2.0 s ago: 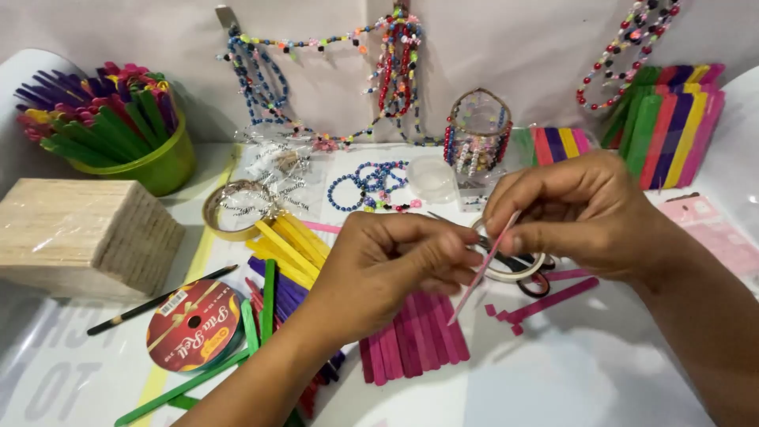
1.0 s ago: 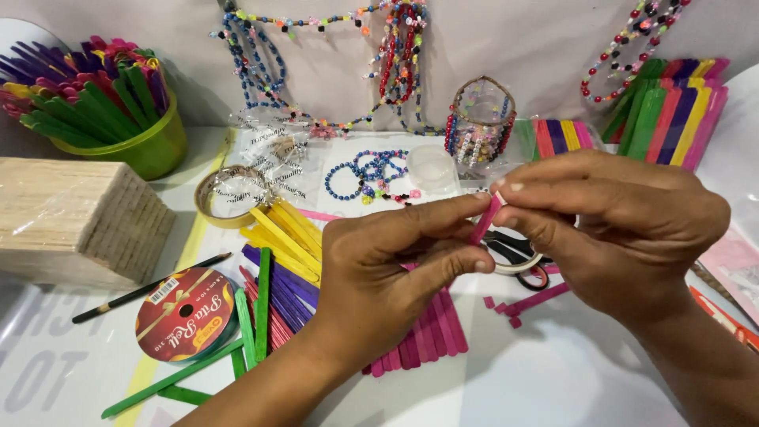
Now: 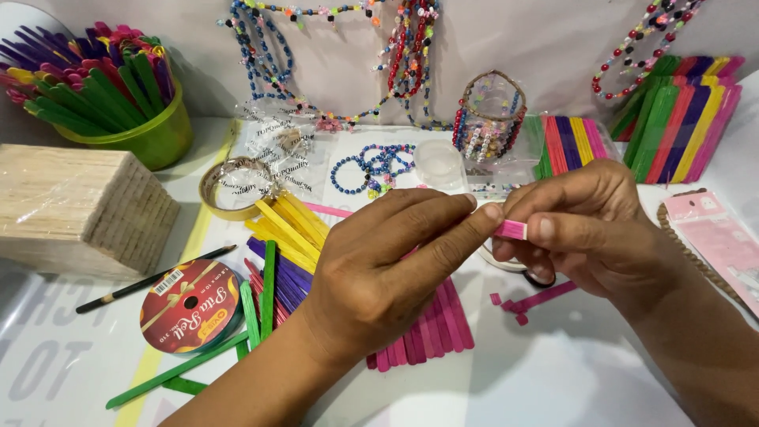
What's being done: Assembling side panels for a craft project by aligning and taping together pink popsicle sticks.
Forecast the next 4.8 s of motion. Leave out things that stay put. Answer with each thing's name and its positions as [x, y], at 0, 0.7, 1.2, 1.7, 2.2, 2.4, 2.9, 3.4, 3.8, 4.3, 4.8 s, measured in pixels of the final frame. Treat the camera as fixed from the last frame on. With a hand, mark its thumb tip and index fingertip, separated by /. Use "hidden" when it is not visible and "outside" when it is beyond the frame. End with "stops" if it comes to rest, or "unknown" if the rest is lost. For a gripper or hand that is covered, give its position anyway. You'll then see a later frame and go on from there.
pink popsicle stick with white tape strip: [500, 228] [491, 226] [490, 224] [489, 220] [488, 217] [500, 218] [498, 216] [503, 219] [488, 231] [486, 230] [478, 246]
left hand: [463, 241]/[493, 211] [457, 233]/[486, 210] [462, 232]/[489, 214] [472, 236]/[482, 210] [463, 230]/[484, 209] [460, 229]/[499, 212] [459, 222]/[493, 207] [456, 232]/[503, 215] [489, 252]/[501, 213] [489, 250]/[494, 209] [487, 263]/[493, 213]
right hand: [529, 228]/[505, 225] [512, 226]/[498, 236] [512, 221]/[496, 227] [510, 214]/[496, 214] [512, 219]/[505, 219] [513, 215]/[502, 202] [508, 220]/[504, 208] [511, 219]/[510, 201] [510, 217]/[508, 203] [512, 215]/[507, 203] [506, 220]/[510, 216]

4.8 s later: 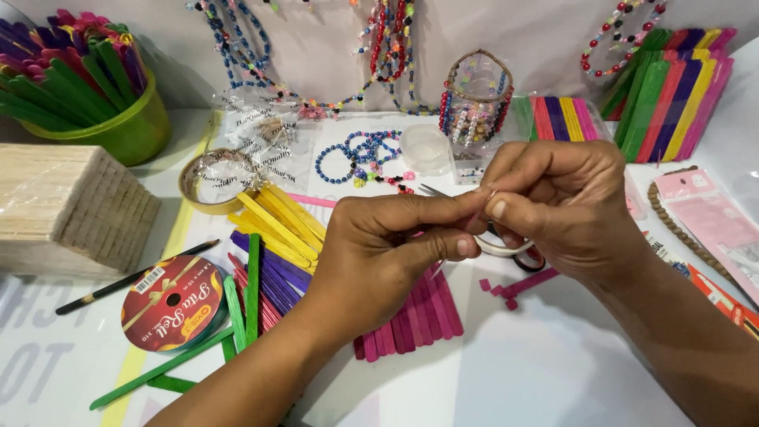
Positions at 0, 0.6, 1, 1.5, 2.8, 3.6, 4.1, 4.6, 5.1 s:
pink popsicle stick with white tape strip: [464, 231] [464, 231] [470, 231] [448, 203] [473, 256] [461, 239] [461, 215] [462, 217] [463, 222]
left hand: [473, 248]/[478, 196] [471, 243]/[475, 195] [474, 245]/[481, 218] [376, 176]/[463, 179] [487, 264]/[468, 292] [474, 246]/[474, 224] [458, 223]/[462, 198] [464, 233]/[463, 203] [468, 237]/[464, 218]
right hand: [492, 204]/[495, 200] [500, 193]/[491, 189] [500, 203]/[509, 198] [507, 180]/[493, 171] [471, 223]/[485, 225] [469, 231]/[461, 192] [486, 217]/[469, 195] [481, 214]/[470, 196] [481, 217]/[472, 204]

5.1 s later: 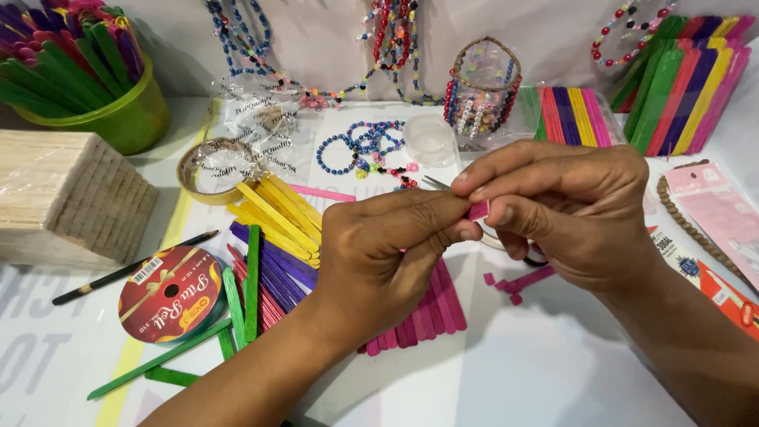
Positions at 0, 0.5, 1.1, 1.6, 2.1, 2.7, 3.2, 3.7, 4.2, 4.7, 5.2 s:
pink popsicle stick with white tape strip: [470, 215] [472, 222] [466, 230] [464, 239] [478, 230] [469, 233] [471, 223] [468, 232] [469, 234] [466, 233] [474, 229]
left hand: [475, 230]/[471, 210] [478, 240]/[480, 221] [474, 231]/[488, 220] [472, 236]/[491, 232] [487, 242]/[494, 231] [477, 234]/[484, 237] [477, 228]/[481, 232] [475, 231]/[487, 233] [478, 234]/[487, 235] [477, 232]/[487, 237] [480, 237]/[485, 241]
right hand: [488, 210]/[479, 196] [481, 212]/[475, 200] [479, 208]/[479, 203] [477, 210]/[482, 205] [496, 213]/[486, 212] [492, 197]/[471, 201] [497, 207]/[467, 191] [488, 203]/[465, 195] [487, 209]/[466, 204] [488, 199]/[466, 195] [484, 209]/[466, 211]

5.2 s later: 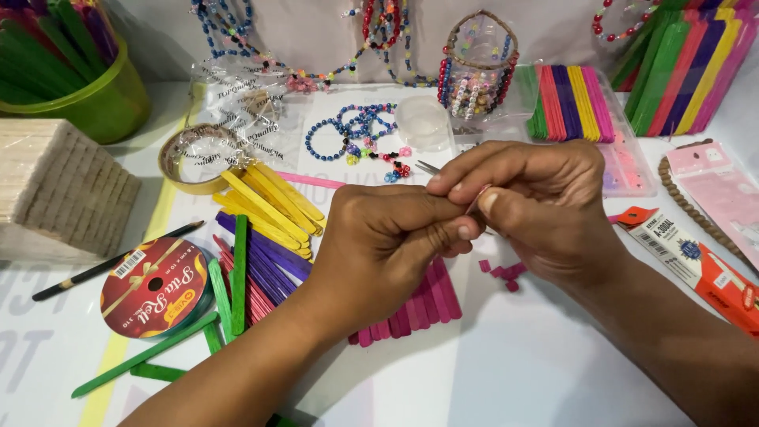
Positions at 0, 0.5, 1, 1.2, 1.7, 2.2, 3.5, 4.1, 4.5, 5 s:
pink popsicle stick with white tape strip: [467, 215] [459, 225] [460, 218] [469, 210] [480, 217] [451, 200] [444, 186] [451, 200] [449, 209] [465, 197]
left hand: [473, 223]/[479, 228] [469, 218]/[491, 215] [468, 216]/[481, 224] [471, 222]/[479, 221] [482, 230]/[484, 219] [455, 202]/[469, 226] [453, 192]/[461, 175] [458, 210]/[460, 213] [461, 216]/[469, 234] [469, 222]/[469, 244]
right hand: [478, 194]/[459, 196] [493, 187]/[461, 176] [482, 192]/[460, 180] [486, 193]/[467, 186] [512, 211]/[481, 200] [477, 189]/[458, 177] [490, 160]/[467, 147] [479, 174]/[449, 174] [467, 182]/[451, 178] [463, 201]/[454, 185]

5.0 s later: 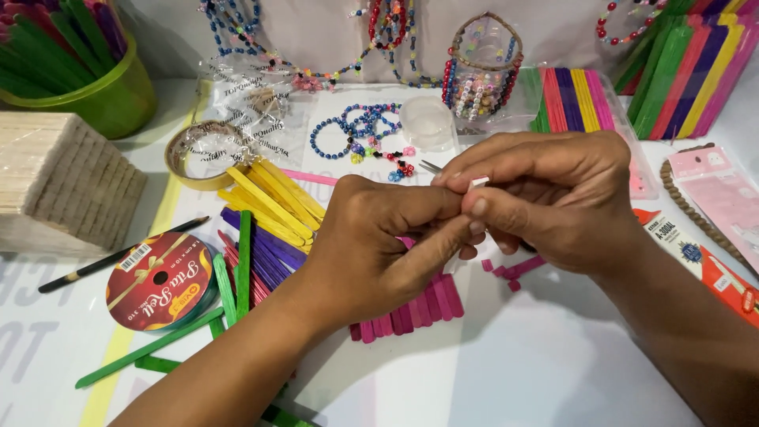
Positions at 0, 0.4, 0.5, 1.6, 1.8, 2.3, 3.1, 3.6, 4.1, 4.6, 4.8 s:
pink popsicle stick with white tape strip: [472, 196] [451, 214] [450, 214] [445, 218] [446, 209] [458, 212] [457, 190] [448, 174] [460, 182] [469, 190] [473, 189]
left hand: [477, 219]/[476, 242] [470, 214]/[454, 233] [469, 211]/[446, 231] [469, 211]/[436, 252] [463, 204]/[432, 242] [449, 218]/[438, 241] [465, 198]/[483, 162] [458, 189]/[462, 149] [434, 183]/[455, 162] [433, 184]/[464, 170] [428, 185]/[470, 168]
right hand: [469, 200]/[461, 184] [486, 194]/[488, 183] [480, 198]/[489, 189] [481, 204]/[481, 212] [470, 190]/[486, 200] [457, 215]/[492, 208] [486, 148]/[504, 152] [496, 176]/[486, 174] [492, 179]/[483, 180] [483, 184]/[467, 172] [492, 186]/[486, 186]

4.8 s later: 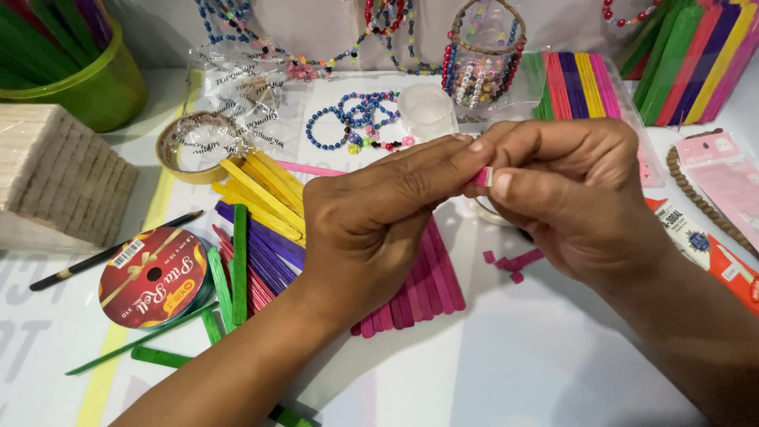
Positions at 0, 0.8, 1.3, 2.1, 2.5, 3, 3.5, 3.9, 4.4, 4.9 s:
pink popsicle stick with white tape strip: [476, 179] [473, 173] [474, 176] [470, 168] [467, 177] [462, 200] [460, 198] [453, 190] [461, 189] [466, 195]
left hand: [428, 176]/[473, 157] [449, 189]/[471, 154] [468, 201]/[477, 147] [454, 188]/[466, 141] [458, 197]/[471, 149] [470, 198]/[484, 137] [468, 193]/[481, 137] [460, 182]/[469, 145] [469, 194]/[481, 172] [471, 201]/[477, 193]
right hand: [495, 176]/[489, 177] [492, 161]/[489, 163] [491, 161]/[490, 157] [483, 154]/[484, 159] [484, 159]/[483, 162] [479, 160]/[491, 165] [475, 154]/[485, 160] [470, 161]/[481, 158] [482, 144]/[488, 136] [481, 164]/[488, 167]

